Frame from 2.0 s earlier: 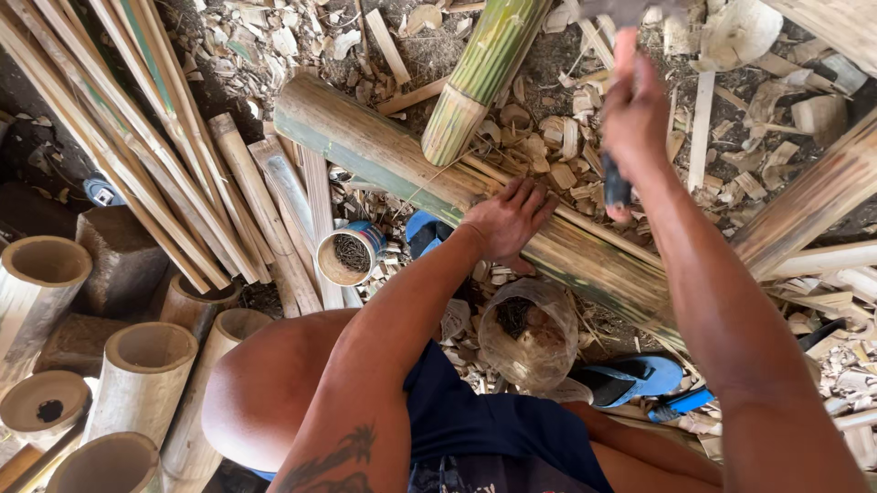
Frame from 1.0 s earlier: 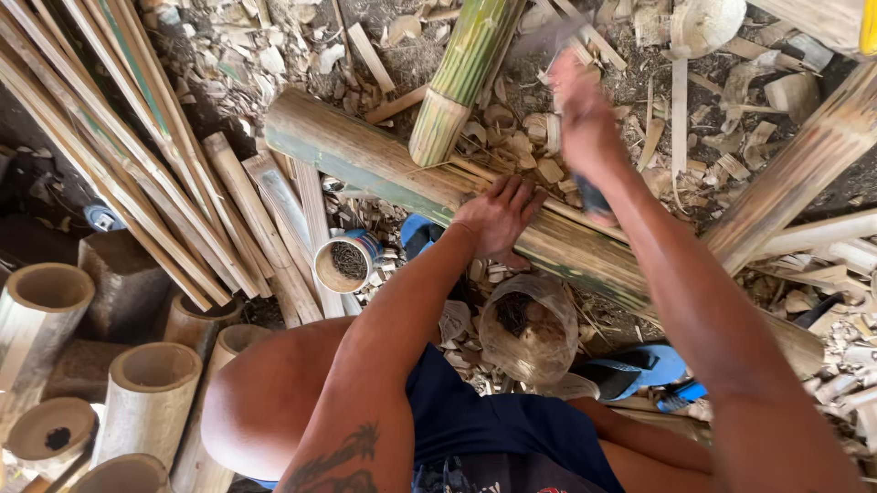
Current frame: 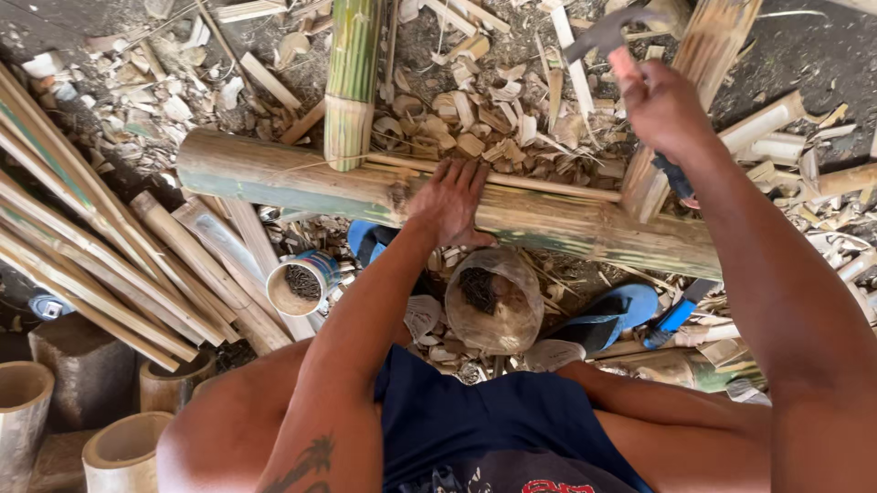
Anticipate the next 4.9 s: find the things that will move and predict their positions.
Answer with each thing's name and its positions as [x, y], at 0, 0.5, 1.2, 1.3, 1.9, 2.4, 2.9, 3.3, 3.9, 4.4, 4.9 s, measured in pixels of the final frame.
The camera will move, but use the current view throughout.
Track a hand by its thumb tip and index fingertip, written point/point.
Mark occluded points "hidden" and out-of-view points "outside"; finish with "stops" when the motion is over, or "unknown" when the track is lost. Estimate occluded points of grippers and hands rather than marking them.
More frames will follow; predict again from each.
claw hammer with red and black handle: [633, 82] [638, 63] [556, 155] [550, 136] [551, 132] [527, 116] stops
long thin bamboo strip: hidden hidden hidden hidden hidden hidden hidden [101, 272] [76, 260] [117, 242] [168, 184]
left hand: [495, 244]/[482, 160] [495, 243]/[480, 161] [496, 244]/[483, 163] [498, 244]/[484, 163] [496, 243]/[482, 162] [362, 161]/[371, 145] [114, 138]/[142, 148] [230, 266]/[231, 252] [202, 301]/[166, 296] [231, 271]/[218, 247] [241, 236]/[221, 186]
right hand: [630, 82]/[628, 79] [617, 101]/[606, 86] [569, 133]/[565, 139] [559, 145]/[555, 147] [556, 147]/[553, 144] [484, 161]/[476, 138] [357, 262]/[345, 245] [294, 307]/[279, 290] [299, 301]/[289, 286] [296, 312]/[286, 298] [345, 254]/[350, 236]

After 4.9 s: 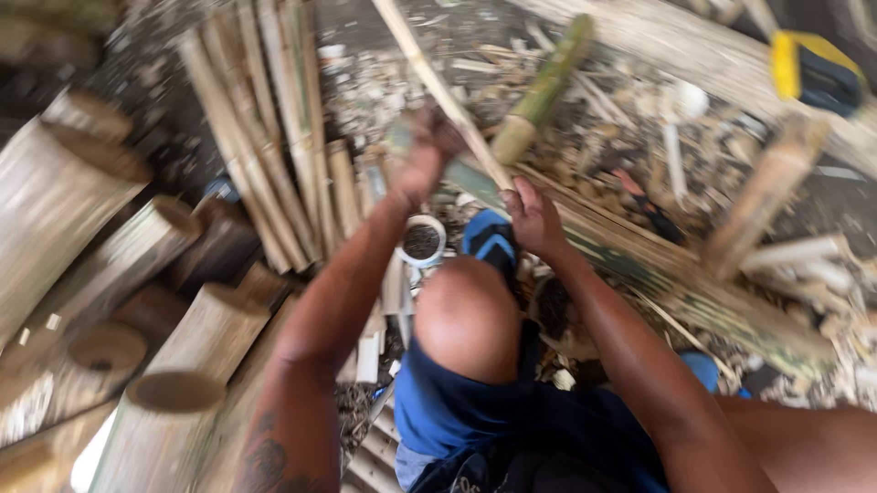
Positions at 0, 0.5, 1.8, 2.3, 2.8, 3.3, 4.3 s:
long thin bamboo strip: [441, 93] [689, 136] [807, 114] [835, 87] [840, 82] [835, 86] [645, 48]
hand saw with yellow and black handle: [815, 68] [815, 68] [815, 68] [815, 68] [815, 68] [815, 68] [804, 12]
left hand: [464, 140]/[461, 112] [720, 62]/[723, 55] [783, 133]/[767, 128] [801, 129]/[777, 125] [802, 130]/[787, 120] [802, 126]/[792, 117] [656, 47]/[659, 42]
right hand: [505, 194]/[508, 189] [705, 166]/[707, 157] [802, 155]/[822, 150] [797, 157]/[819, 151] [798, 156]/[820, 151] [790, 160]/[810, 156] [800, 65]/[806, 62]

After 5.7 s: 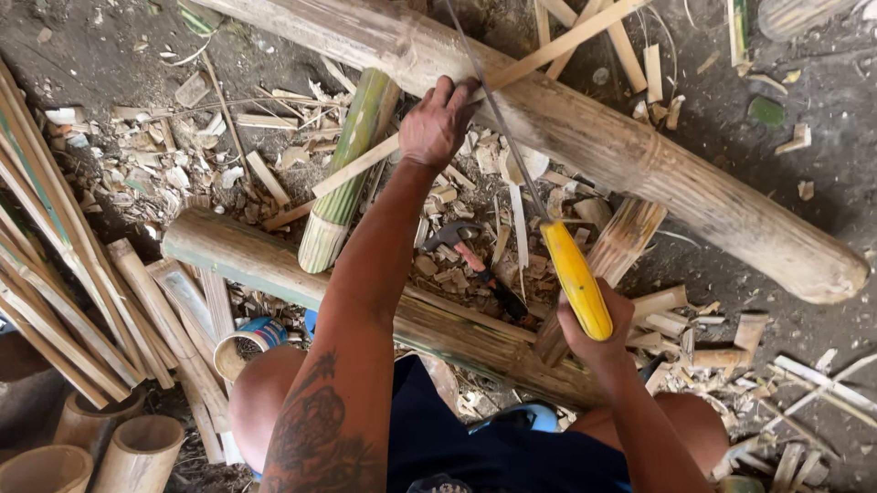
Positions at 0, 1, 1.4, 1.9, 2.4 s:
long thin bamboo strip: [473, 95] [469, 91] [466, 93] [468, 90] [385, 136]
hand saw with yellow and black handle: [550, 227] [552, 231] [552, 229] [543, 211] [545, 228]
left hand: [473, 102]/[470, 84] [477, 102]/[455, 91] [475, 106]/[456, 92] [469, 93]/[454, 83] [468, 92]/[444, 73]
right hand: [555, 267]/[555, 252] [557, 254]/[558, 248] [564, 273]/[566, 252] [552, 260]/[553, 250] [565, 300]/[567, 293]

